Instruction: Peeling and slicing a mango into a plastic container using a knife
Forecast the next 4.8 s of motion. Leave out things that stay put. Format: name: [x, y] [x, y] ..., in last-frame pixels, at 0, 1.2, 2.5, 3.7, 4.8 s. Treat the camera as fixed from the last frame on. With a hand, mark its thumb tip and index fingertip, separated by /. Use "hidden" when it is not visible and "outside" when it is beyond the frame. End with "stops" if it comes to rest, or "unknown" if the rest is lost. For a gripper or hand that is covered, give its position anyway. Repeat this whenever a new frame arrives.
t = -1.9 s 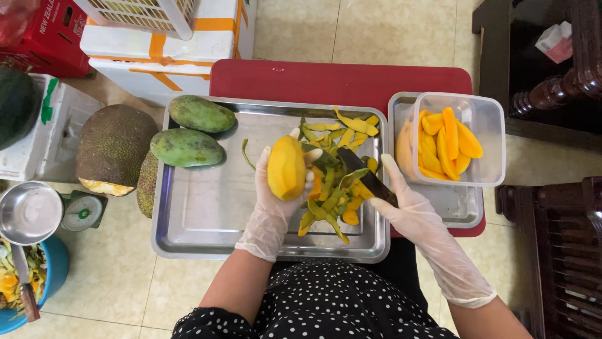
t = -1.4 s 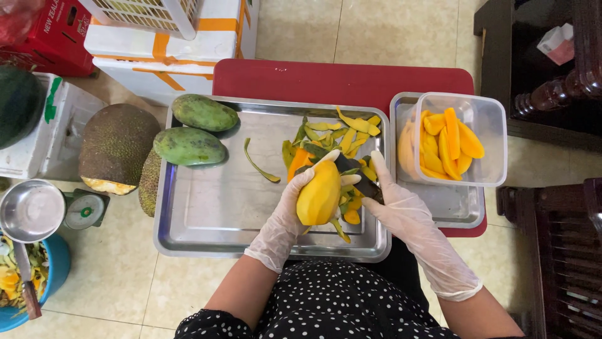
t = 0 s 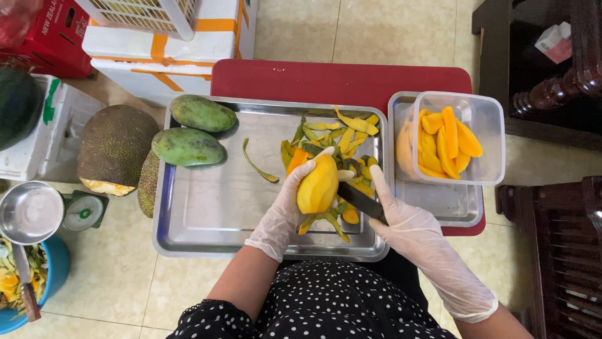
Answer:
black-bladed knife: [360, 201] [333, 190] [335, 196] [340, 198] [321, 179]
peeled mango: [318, 185] [328, 152] [326, 158] [337, 172] [335, 184]
left hand: [321, 156]/[331, 154] [308, 124]/[339, 127] [308, 130]/[334, 113] [327, 140]/[352, 128] [334, 147]/[349, 149]
right hand: [371, 221]/[375, 165] [346, 218]/[351, 158] [345, 218]/[350, 164] [349, 215]/[353, 157] [338, 210]/[348, 150]

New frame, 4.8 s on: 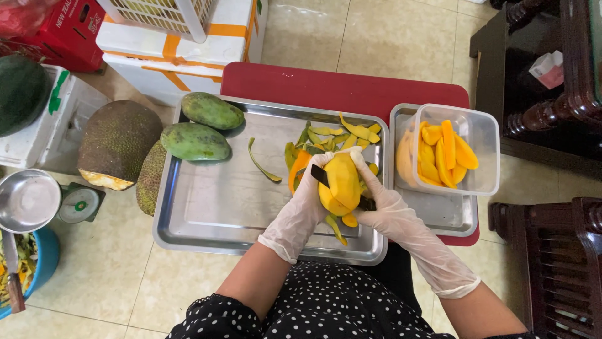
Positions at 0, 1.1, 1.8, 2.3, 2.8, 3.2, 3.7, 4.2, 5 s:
black-bladed knife: [325, 179] [328, 156] [332, 162] [329, 164] [333, 163] [352, 169] [358, 169] [385, 161] [333, 212]
peeled mango: [340, 184] [341, 185] [340, 194] [338, 198] [338, 200] [342, 204] [329, 213] [306, 192] [302, 160]
mango cheek piece: hidden hidden hidden hidden hidden hidden [356, 198] [341, 192] [341, 192]
left hand: [341, 148]/[354, 151] [341, 159]/[350, 160] [341, 177]/[349, 165] [338, 183]/[346, 170] [337, 186]/[344, 172] [344, 191]/[352, 178] [344, 194]/[348, 177] [298, 168]/[318, 162] [286, 133]/[310, 120]
right hand: [341, 209]/[353, 152] [336, 196]/[346, 146] [347, 201]/[355, 150] [344, 198]/[345, 160] [347, 199]/[343, 160] [364, 198]/[359, 166] [366, 207]/[366, 189] [379, 186]/[395, 156] [350, 236]/[353, 190]

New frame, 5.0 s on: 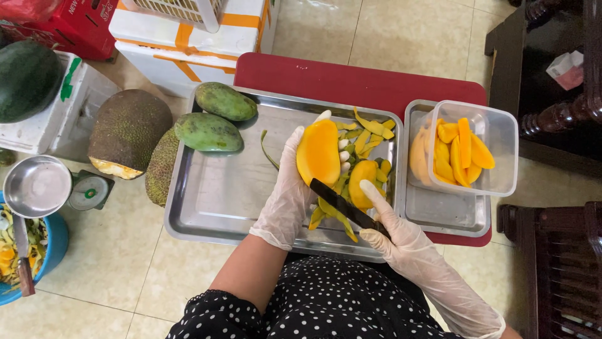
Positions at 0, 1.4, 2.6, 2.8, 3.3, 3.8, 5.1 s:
black-bladed knife: [348, 207] [343, 181] [375, 178] [379, 176] [398, 147] hidden [427, 179]
peeled mango: [318, 153] [338, 152] [347, 174] [350, 174] [378, 175] [425, 158] [381, 128]
left hand: [303, 125]/[328, 113] [332, 115]/[339, 127] [351, 136]/[368, 147] [355, 135]/[374, 145] [379, 140]/[396, 153] [422, 126]/[435, 140] [371, 101]/[375, 109]
right hand: [365, 232]/[369, 186] [358, 204]/[360, 162] [380, 194]/[384, 154] [382, 189]/[386, 150] [406, 169]/[407, 134] [485, 160]/[504, 133] [425, 189]/[426, 152]

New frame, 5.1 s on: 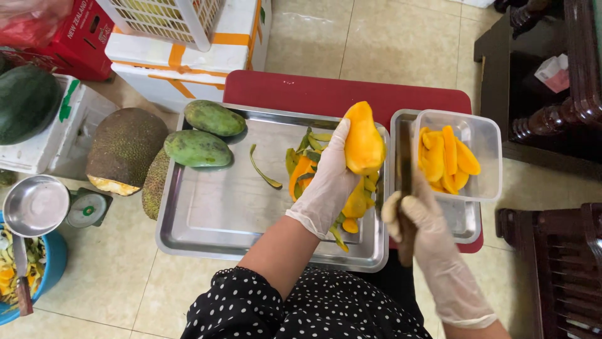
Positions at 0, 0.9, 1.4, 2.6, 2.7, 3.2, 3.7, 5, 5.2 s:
black-bladed knife: [406, 188] [365, 179] [350, 196] [359, 195] [356, 192] [348, 186] [348, 184] [348, 184] [339, 171]
peeled mango: [363, 139] [360, 143] [357, 139] [350, 159] [352, 161] [349, 164] [352, 164] [353, 171] [353, 172]
left hand: [351, 114]/[358, 121] [350, 127]/[354, 119] [330, 106]/[367, 98] [348, 132]/[356, 142] [349, 134]/[357, 141] [354, 137]/[364, 142] [355, 135]/[360, 131] [343, 140]/[356, 132] [342, 139]/[357, 131]
right hand: [404, 198]/[405, 161] [364, 208]/[387, 150] [361, 221]/[363, 167] [363, 212]/[371, 161] [363, 210]/[372, 159] [355, 203]/[367, 155] [353, 199]/[369, 147] [351, 196]/[364, 152] [346, 194]/[361, 149]

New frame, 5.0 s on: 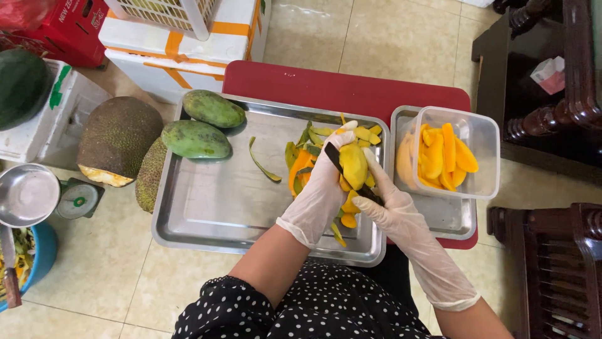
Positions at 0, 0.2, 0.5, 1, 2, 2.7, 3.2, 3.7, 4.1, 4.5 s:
black-bladed knife: [350, 179] [341, 166] [338, 159] [340, 150] [345, 148] [352, 154] [350, 160] [350, 154] [349, 154] [344, 162]
peeled mango: [354, 166] [354, 167] [352, 166] [355, 170] [354, 179] [355, 185] [354, 186] [348, 182] [349, 186] [341, 192]
left hand: [345, 134]/[358, 127] [344, 134]/[359, 126] [343, 134]/[358, 125] [339, 140]/[359, 131] [360, 143]/[376, 149] [350, 176]/[369, 146] [357, 183]/[360, 164] [356, 177]/[360, 155] [359, 181]/[360, 161] [344, 183]/[344, 170]
right hand: [353, 191]/[367, 147] [348, 188]/[363, 144] [352, 193]/[365, 150] [354, 192]/[363, 152] [358, 188]/[363, 149] [360, 197]/[372, 149] [366, 197]/[370, 146] [367, 192]/[366, 142] [359, 186]/[357, 145] [353, 189]/[349, 160]

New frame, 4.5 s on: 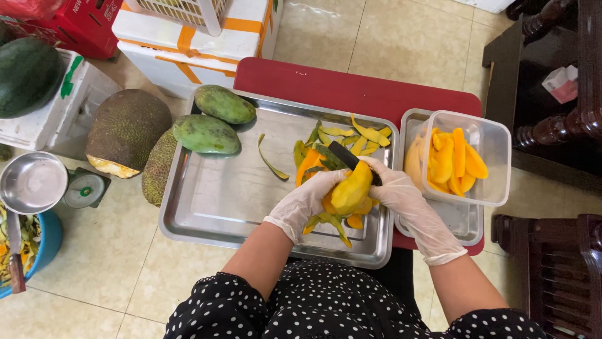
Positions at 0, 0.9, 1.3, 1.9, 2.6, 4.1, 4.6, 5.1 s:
black-bladed knife: [354, 161] [375, 188] [345, 209] [343, 202] [341, 189] [327, 170] [343, 163] [345, 175]
peeled mango: [349, 191] [323, 166] [326, 159] [332, 164] [339, 168] [337, 188] [349, 184] [349, 193]
left hand: [352, 183]/[352, 170] [320, 143]/[333, 131] [314, 125]/[330, 122] [322, 131]/[337, 125] [329, 132]/[342, 134] [358, 138]/[358, 154] [341, 184]/[349, 156] [352, 193]/[356, 159]
right hand: [362, 189]/[358, 160] [368, 200]/[373, 159] [355, 236]/[365, 183] [349, 220]/[359, 174] [345, 203]/[358, 158] [334, 204]/[347, 160] [352, 202]/[366, 159] [351, 206]/[367, 159]

